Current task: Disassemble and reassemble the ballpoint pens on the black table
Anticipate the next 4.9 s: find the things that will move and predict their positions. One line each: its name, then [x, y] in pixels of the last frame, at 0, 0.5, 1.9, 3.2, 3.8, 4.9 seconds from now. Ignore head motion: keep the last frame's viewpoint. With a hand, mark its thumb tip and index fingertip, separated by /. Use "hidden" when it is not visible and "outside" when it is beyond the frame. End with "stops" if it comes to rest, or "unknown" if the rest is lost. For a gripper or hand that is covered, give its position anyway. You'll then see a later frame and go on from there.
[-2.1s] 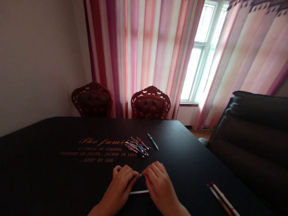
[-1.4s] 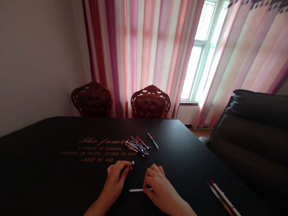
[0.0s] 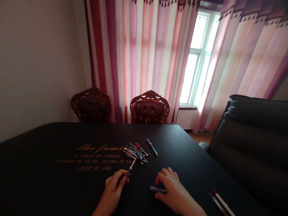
patterned pen with yellow top: [129, 173] [135, 179] [137, 183] [138, 182] [138, 183] [134, 172]
white pen refill: [133, 164] [142, 176] hidden hidden hidden hidden
gray pen grip section: [157, 190] [156, 169] [147, 180] [144, 182] [145, 183] [146, 175]
left hand: [128, 176]/[130, 178] [132, 184]/[135, 185] [133, 187]/[138, 189] [131, 185]/[136, 187] [131, 186]/[136, 187] [121, 166]/[132, 166]
right hand: [160, 192]/[158, 187] [159, 169]/[157, 170] [151, 182]/[150, 179] [150, 181]/[151, 186] [150, 180]/[152, 186] [151, 172]/[150, 186]

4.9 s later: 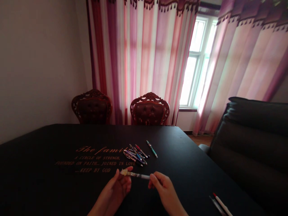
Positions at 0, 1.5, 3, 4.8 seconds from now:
patterned pen with yellow top: [134, 175] [135, 183] outside hidden
gray pen grip section: [145, 177] [141, 186] hidden hidden
left hand: [121, 168]/[132, 169] [123, 172]/[133, 176] [135, 183]/[138, 184] unknown
right hand: [151, 174]/[150, 188] [146, 188]/[145, 188] outside [147, 162]/[146, 166]

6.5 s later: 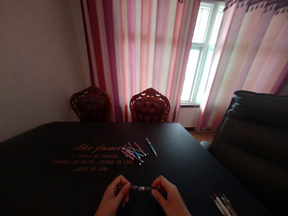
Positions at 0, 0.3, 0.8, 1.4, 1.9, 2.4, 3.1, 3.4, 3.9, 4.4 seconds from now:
black patterned pen barrel: [138, 188] [138, 187] [138, 187] [138, 187] [138, 185] [136, 185] [135, 183] [133, 185] [120, 176] [128, 181]
dark ink pen refill: hidden hidden hidden hidden hidden hidden hidden hidden [150, 181] [143, 198]
dark gray pen grip section: [148, 189] [149, 187] [149, 187] [149, 188] [149, 186] [149, 187] [148, 185] [148, 185] [167, 175] [161, 180]
left hand: [132, 182]/[129, 191] [132, 183]/[129, 192] [133, 183]/[129, 193] [132, 184]/[130, 191] [132, 182]/[128, 192] [130, 180]/[126, 190] [128, 178]/[124, 189] [126, 176]/[123, 193] [117, 169]/[113, 182] [125, 189]/[128, 185]
right hand: [153, 188]/[154, 192] [154, 190]/[152, 186] [152, 189]/[152, 185] [152, 190]/[149, 186] [154, 189]/[153, 188] [156, 180]/[155, 196] [155, 187]/[155, 193] [156, 190]/[156, 190] [164, 175]/[165, 179] [159, 182]/[159, 185]

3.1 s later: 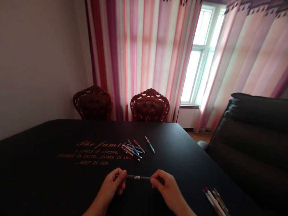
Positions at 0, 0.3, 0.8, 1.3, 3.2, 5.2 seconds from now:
black patterned pen barrel: [133, 177] [132, 178] [120, 170] [127, 174] [141, 187] [136, 187]
dark ink pen refill: hidden hidden [147, 174] [140, 188] hidden hidden
dark gray pen grip section: [145, 178] [146, 179] [164, 170] [158, 174] hidden [136, 196]
left hand: [127, 170]/[124, 180] [125, 168]/[122, 183] [117, 162]/[113, 174] [124, 179]/[127, 177] [138, 195]/[138, 192] unknown
right hand: [152, 179]/[152, 184] [153, 182]/[152, 182] [160, 169]/[161, 173] [155, 174]/[155, 178] [143, 194]/[146, 194] unknown

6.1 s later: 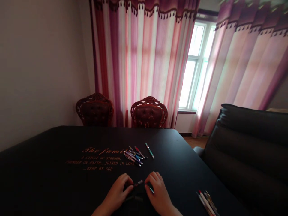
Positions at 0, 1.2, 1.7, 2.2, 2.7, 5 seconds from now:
black patterned pen barrel: [137, 184] [131, 169] [131, 170] [132, 175] [133, 178] [128, 171]
dark ink pen refill: hidden [144, 168] [145, 169] [146, 172] [144, 174] hidden
left hand: [133, 187]/[133, 187] [129, 170]/[130, 169] [128, 171]/[130, 170] [131, 176]/[132, 174] [132, 180]/[134, 179] [131, 173]/[131, 175]
right hand: [150, 186]/[146, 185] [154, 172]/[153, 175] [155, 173]/[154, 174] [156, 172]/[154, 173] [152, 173]/[152, 176] [144, 187]/[146, 187]

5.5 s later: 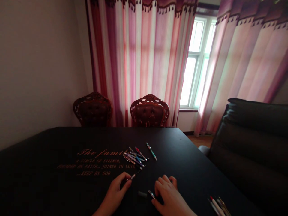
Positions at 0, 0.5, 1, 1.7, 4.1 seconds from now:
black patterned pen barrel: [131, 178] [132, 181] [130, 181] [135, 181] [136, 183]
dark ink pen refill: [139, 171] [143, 176] [150, 178] [141, 202] [141, 202]
left hand: [133, 180]/[132, 183] [132, 182]/[133, 183] [131, 184]/[132, 183] [138, 185]/[143, 177] [139, 185]/[139, 183]
right hand: [156, 201]/[157, 196] [148, 191]/[149, 189] [162, 174]/[162, 181] [163, 204]/[163, 196] unknown

